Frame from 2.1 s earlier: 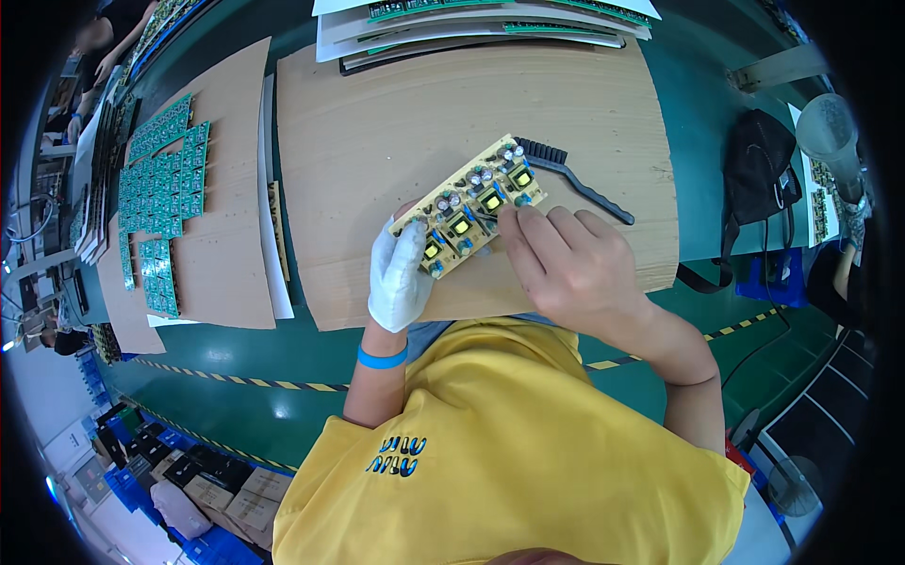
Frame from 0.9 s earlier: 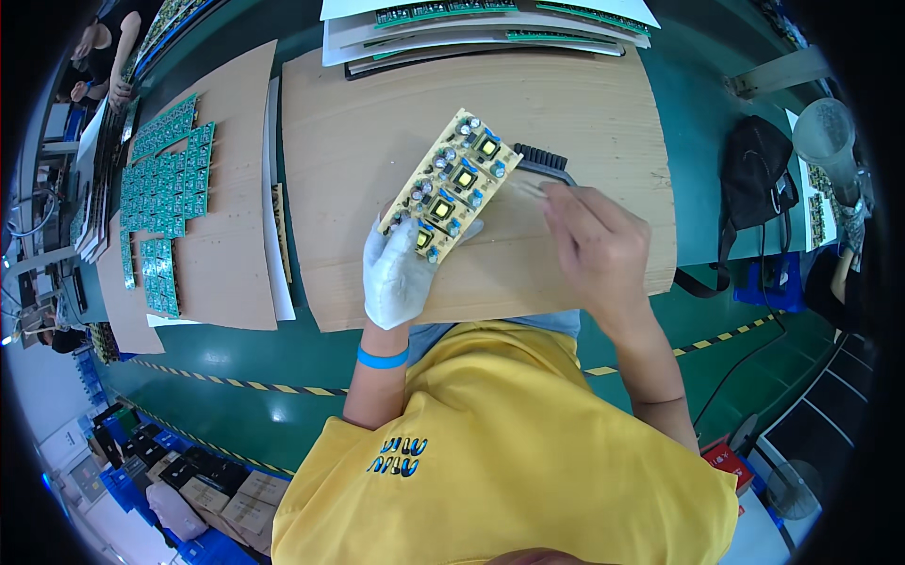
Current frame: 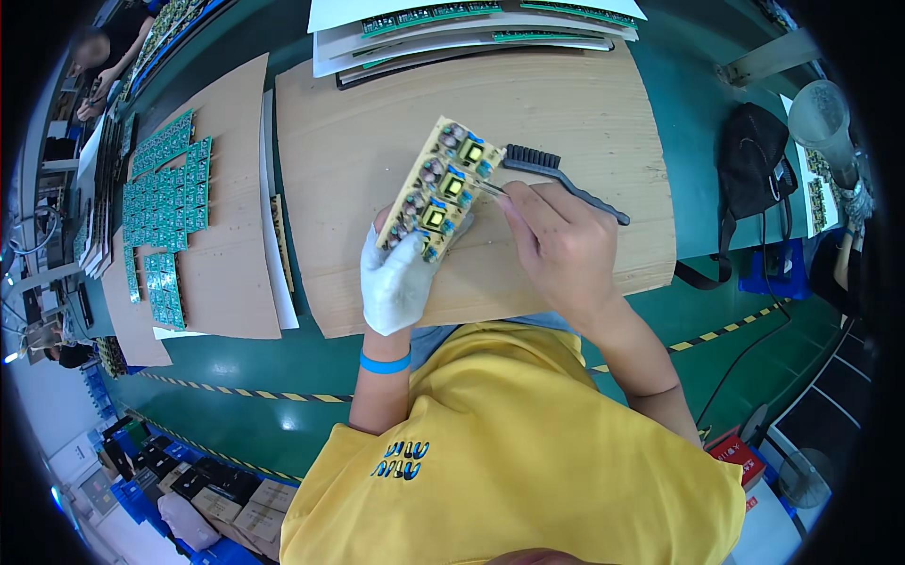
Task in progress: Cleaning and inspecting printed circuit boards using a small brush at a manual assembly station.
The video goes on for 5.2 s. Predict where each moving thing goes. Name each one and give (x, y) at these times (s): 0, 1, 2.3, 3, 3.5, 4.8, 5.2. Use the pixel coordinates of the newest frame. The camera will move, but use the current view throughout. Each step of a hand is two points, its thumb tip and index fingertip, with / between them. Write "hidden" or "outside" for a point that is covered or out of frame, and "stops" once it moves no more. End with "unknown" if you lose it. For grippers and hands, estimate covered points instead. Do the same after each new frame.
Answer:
circuit board panel, green back with yellow transformers: (441, 191) (422, 184) (425, 188) (430, 191) (423, 185) (404, 184) (462, 209)
metal tweezers: (491, 191) (451, 236) (457, 236) (457, 234) (449, 224) (501, 192) (581, 123)
left hand: (421, 241)/(411, 196) (401, 229)/(405, 188) (382, 218)/(401, 194) (386, 226)/(401, 201) (385, 224)/(397, 202) (370, 224)/(377, 205) (398, 237)/(412, 213)
right hand: (509, 202)/(513, 192) (464, 251)/(465, 237) (471, 247)/(470, 234) (475, 243)/(475, 231) (471, 241)/(466, 227) (506, 208)/(509, 185) (533, 160)/(511, 138)

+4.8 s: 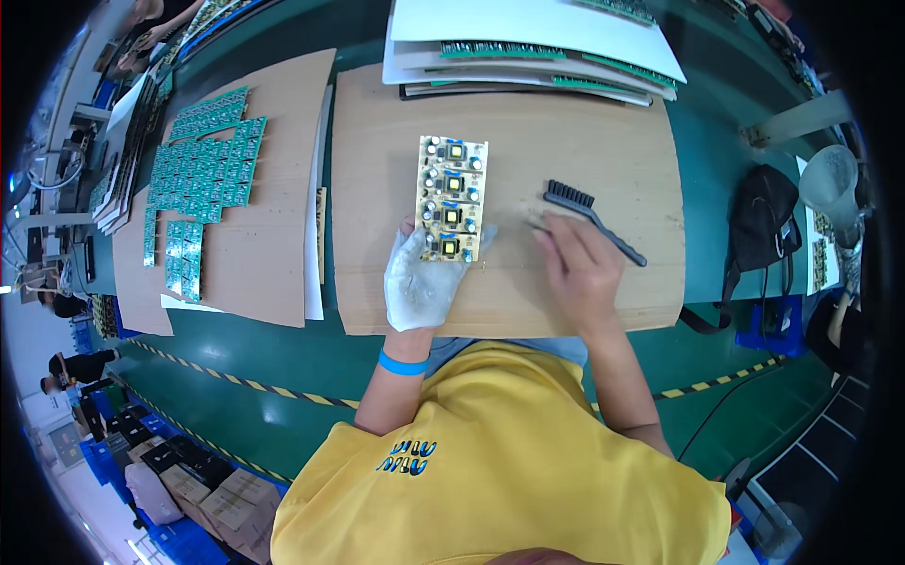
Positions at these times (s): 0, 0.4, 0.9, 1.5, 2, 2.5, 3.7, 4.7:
circuit board panel, green back with yellow transformers: (452, 198) (507, 230) (637, 63) (608, 27) (604, 12) outside stops
circuit board panel, green back with yellow transformers: (243, 161) (243, 161) (243, 161) (243, 161) (243, 161) (243, 161) (294, 162) (485, 219)
metal tweezers: (536, 220) (615, 166) stops
small black brush: (595, 220) (595, 220) (595, 220) (595, 220) (595, 220) (595, 220) (604, 200) (472, 231)
left hand: (415, 230)/(424, 213) (444, 245)/(459, 226) (412, 38)/(387, 35) (405, 37)/(386, 19) (402, 38)/(389, 13) (418, 35)/(406, 17) (304, 192)/(269, 169) (513, 262)/(458, 194)
right hand: (541, 235)/(548, 214) (578, 194)/(558, 172) (679, 91)/(667, 58) (626, 52)/(616, 12) (621, 32)/outside (612, 3)/outside (623, 225)/(629, 215) (538, 261)/(507, 212)

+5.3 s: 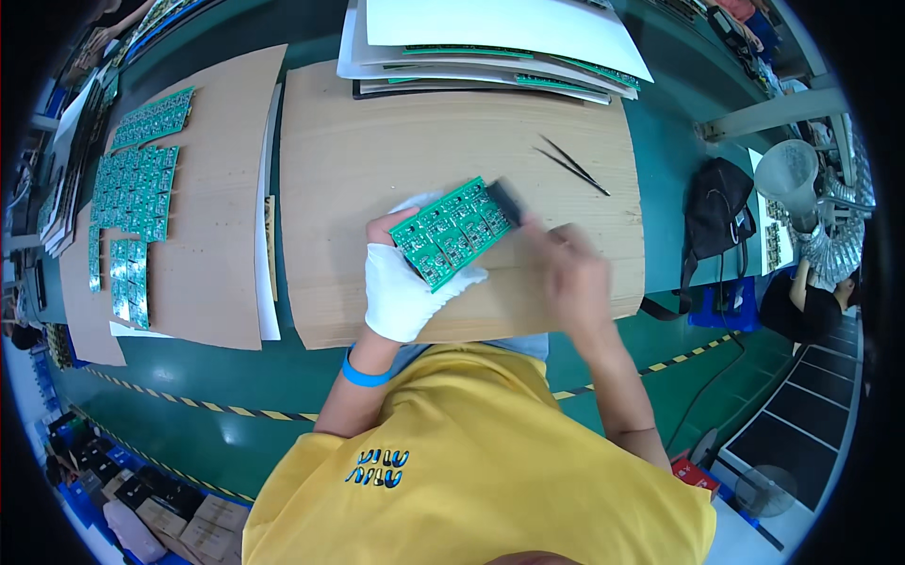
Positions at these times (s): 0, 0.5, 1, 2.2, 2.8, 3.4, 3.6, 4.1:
circuit board panel, green back with yellow transformers: (452, 233) (450, 241) (454, 242) (461, 226) (473, 157) (481, 161) (470, 156) (470, 158)
metal tweezers: (573, 165) (573, 165) (573, 165) (573, 165) (573, 169) (528, 206) (510, 212) (492, 208)
small black brush: (520, 218) (548, 188) (554, 195) stops
left hand: (483, 275)/(416, 209) (467, 293)/(396, 200) (455, 295)/(389, 204) (430, 253)/(406, 202) (423, 137)/(443, 121) (462, 155)/(472, 130) (453, 151)/(465, 123) (453, 154)/(462, 128)
right hand: (532, 284)/(496, 242) (539, 234)/(555, 177) (481, 270)/(511, 187) (543, 214)/(499, 220) (593, 178)/(597, 167) (553, 221)/(555, 202) (534, 222)/(535, 208) (520, 216)/(520, 205)

